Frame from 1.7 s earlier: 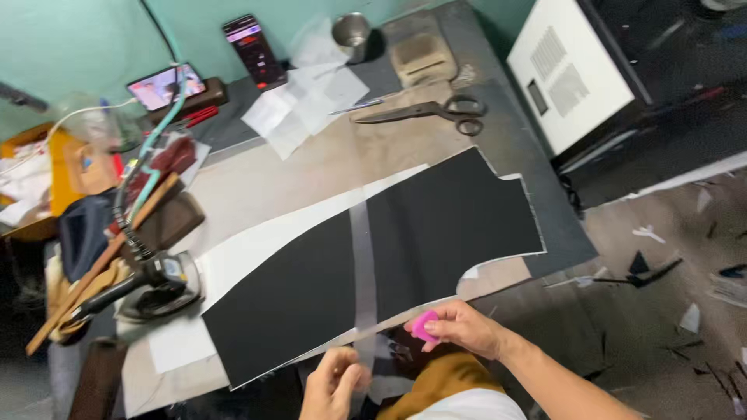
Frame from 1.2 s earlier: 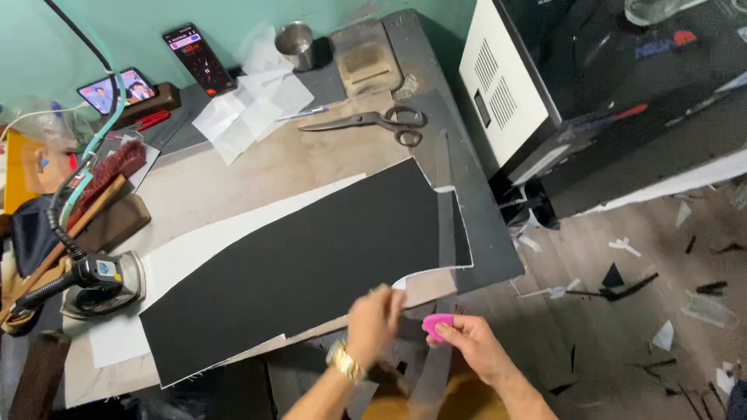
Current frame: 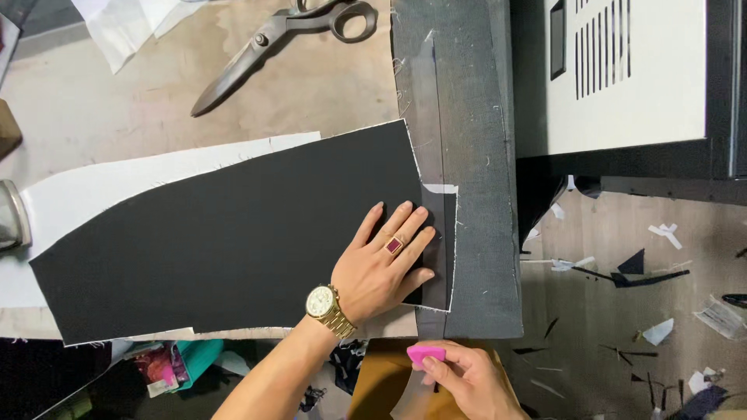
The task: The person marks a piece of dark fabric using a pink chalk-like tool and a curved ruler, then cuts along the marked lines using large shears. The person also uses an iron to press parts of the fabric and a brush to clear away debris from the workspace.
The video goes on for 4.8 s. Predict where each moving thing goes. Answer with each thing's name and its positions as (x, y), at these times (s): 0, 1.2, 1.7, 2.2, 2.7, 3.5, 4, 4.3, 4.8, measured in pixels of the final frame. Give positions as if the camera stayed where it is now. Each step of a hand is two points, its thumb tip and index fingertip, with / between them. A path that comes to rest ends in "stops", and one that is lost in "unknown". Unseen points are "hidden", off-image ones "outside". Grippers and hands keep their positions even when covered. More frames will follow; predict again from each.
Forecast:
pink tailor's chalk: (426, 354) (441, 366) (435, 368) (438, 361) stops
left hand: (435, 268)/(432, 232) (439, 263)/(430, 219) (438, 262)/(431, 217) (437, 263)/(433, 222) (436, 259)/(440, 223) stops
right hand: (426, 360)/(411, 353) (437, 372)/(420, 367) (431, 374)/(420, 361) (435, 370)/(420, 364) (436, 369)/(423, 360) (438, 360)/(441, 357) stops

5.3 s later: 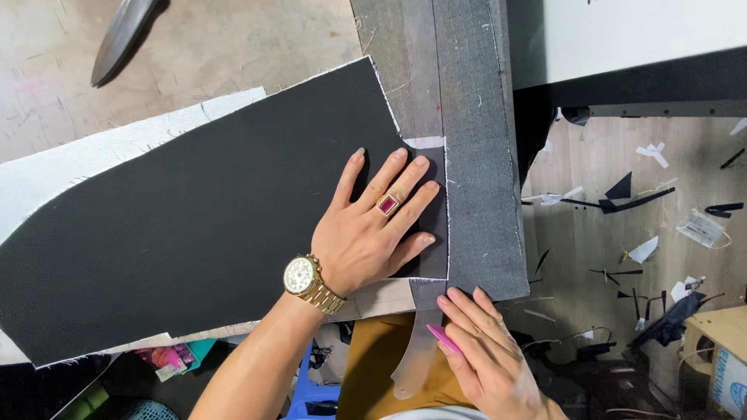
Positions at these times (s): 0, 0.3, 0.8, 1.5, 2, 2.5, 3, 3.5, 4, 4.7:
pink tailor's chalk: (445, 339) (444, 338) (443, 338) (442, 338) (434, 333) (433, 331) (437, 334) (529, 316) (529, 290) (508, 291)
left hand: (436, 232)/(437, 185) (437, 233)/(438, 185) (436, 232)/(437, 184) (435, 232)/(436, 186) (435, 231)/(434, 185) (433, 231)/(436, 185) (438, 271)/(434, 185) stops
right hand: (442, 341)/(441, 329) (444, 340)/(441, 326) (444, 340)/(438, 326) (442, 341)/(438, 326) (434, 333)/(434, 323) (431, 331)/(431, 320) (436, 337)/(430, 325) (538, 324)/(521, 283) (537, 298)/(513, 294) (498, 298)/(512, 291)

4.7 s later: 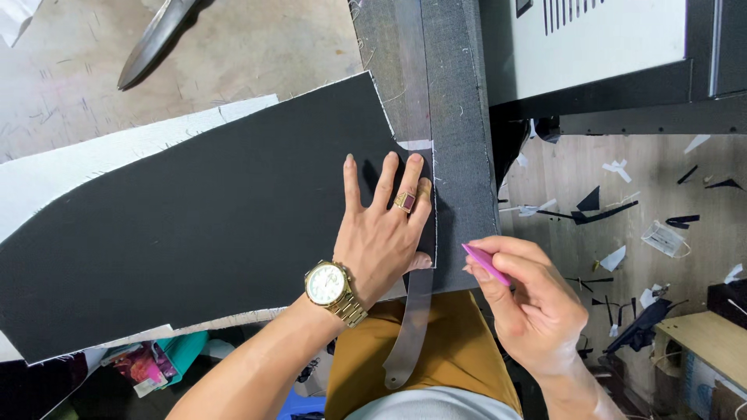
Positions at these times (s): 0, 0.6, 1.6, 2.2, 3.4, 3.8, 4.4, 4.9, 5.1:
pink tailor's chalk: (486, 264) (478, 210) (449, 154) (449, 155) (450, 158) (452, 200) (448, 172) (452, 195) (450, 186)
right hand: (477, 271)/(489, 262) (469, 219)/(465, 212) (450, 156)/(450, 146) (448, 155)/(448, 165) (449, 159)/(447, 155) (452, 202)/(453, 184) (448, 176)/(446, 166) (454, 198)/(450, 207) (449, 189)/(447, 191)

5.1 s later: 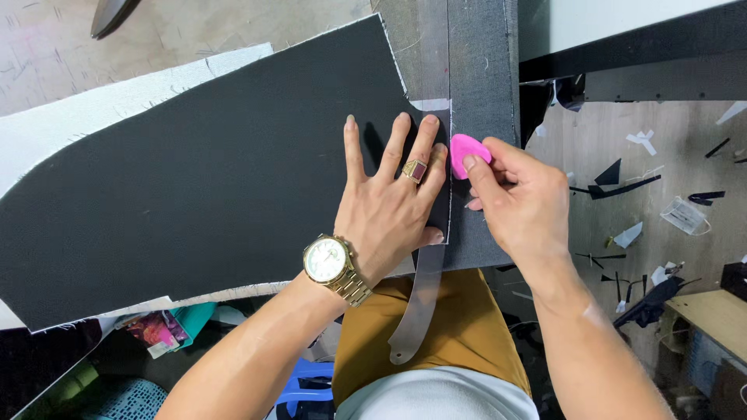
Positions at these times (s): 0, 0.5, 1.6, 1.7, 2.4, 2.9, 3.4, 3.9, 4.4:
pink tailor's chalk: (469, 154) (467, 217) (466, 200) (465, 203) (474, 235) (466, 193) (459, 226) (489, 215) (467, 108)
right hand: (469, 158)/(465, 160) (469, 225)/(467, 205) (467, 208)/(468, 195) (465, 213)/(462, 203) (475, 248)/(478, 228) (468, 200)/(462, 194) (456, 235)/(450, 230) (492, 225)/(485, 222) (465, 110)/(462, 124)

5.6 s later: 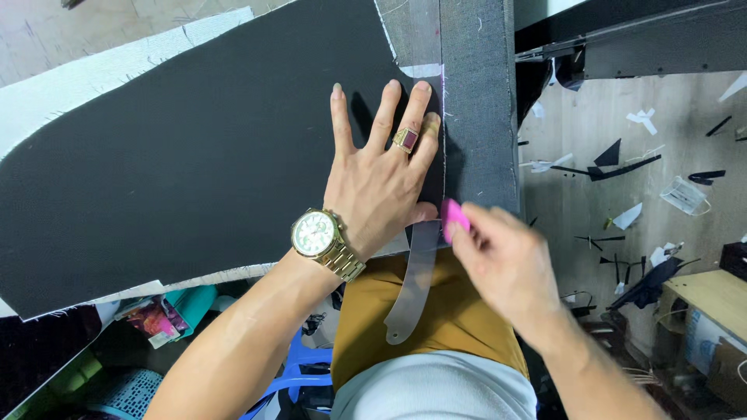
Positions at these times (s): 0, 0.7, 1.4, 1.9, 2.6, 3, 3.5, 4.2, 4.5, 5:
clear curved ruler: (430, 90) (425, 110) (193, 148) outside outside outside outside stops
pink tailor's chalk: (455, 219) (506, 266) (502, 234) hidden hidden hidden hidden (188, 288) (122, 272) (139, 234)
black fabric panel: (217, 154) (217, 154) (217, 154) (217, 154) (217, 154) (217, 154) (217, 154) (217, 154) (238, 178) (295, 150)
left hand: (434, 217)/(435, 115) (419, 296)/(403, 275) (236, 305)/(237, 287) outside outside outside outside outside outside outside
right hand: (451, 229)/(444, 219) (510, 275)/(508, 260) (505, 242)/(496, 238) unknown

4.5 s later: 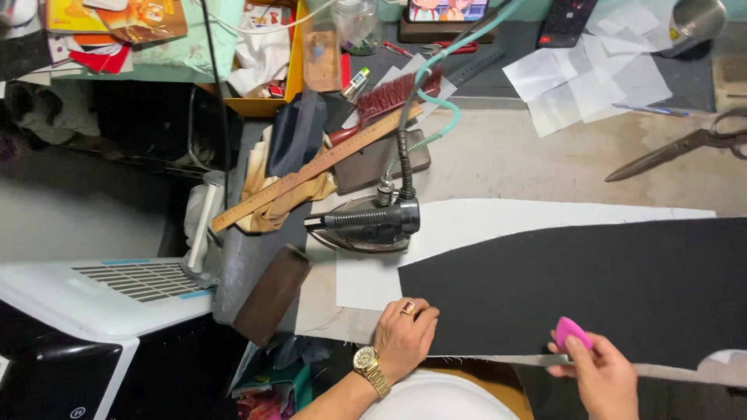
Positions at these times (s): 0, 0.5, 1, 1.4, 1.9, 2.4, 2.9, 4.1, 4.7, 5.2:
pink tailor's chalk: (572, 335) (614, 310) (617, 288) (619, 273) (619, 273) (619, 273) (619, 273) (620, 271) (704, 277) outside
black fabric panel: (595, 292) (636, 285) (657, 276) (657, 276) (657, 276) (657, 276) (657, 276) (657, 276) (549, 289) (611, 290)
steam iron with black handle: (365, 223) (365, 223) (365, 223) (359, 224) (417, 233) (392, 247) (366, 256) (378, 258) stops
left hand: (433, 315)/(435, 311) (474, 282)/(470, 259) (338, 293)/(336, 282) (297, 293)/(274, 268) (290, 292)/(268, 269) (284, 308)/(265, 288) (281, 297)/(262, 281) (551, 288)/(516, 262) (449, 349)/(431, 347) (535, 269)/(537, 262)
right hand: (570, 338)/(564, 333) (612, 312)/(602, 303) (606, 250)/(623, 238) (341, 232)/(341, 205) (395, 238)/(427, 231) (364, 263)/(392, 250) (333, 276)/(358, 260) (615, 276)/(625, 272) (683, 273)/(674, 275) outside

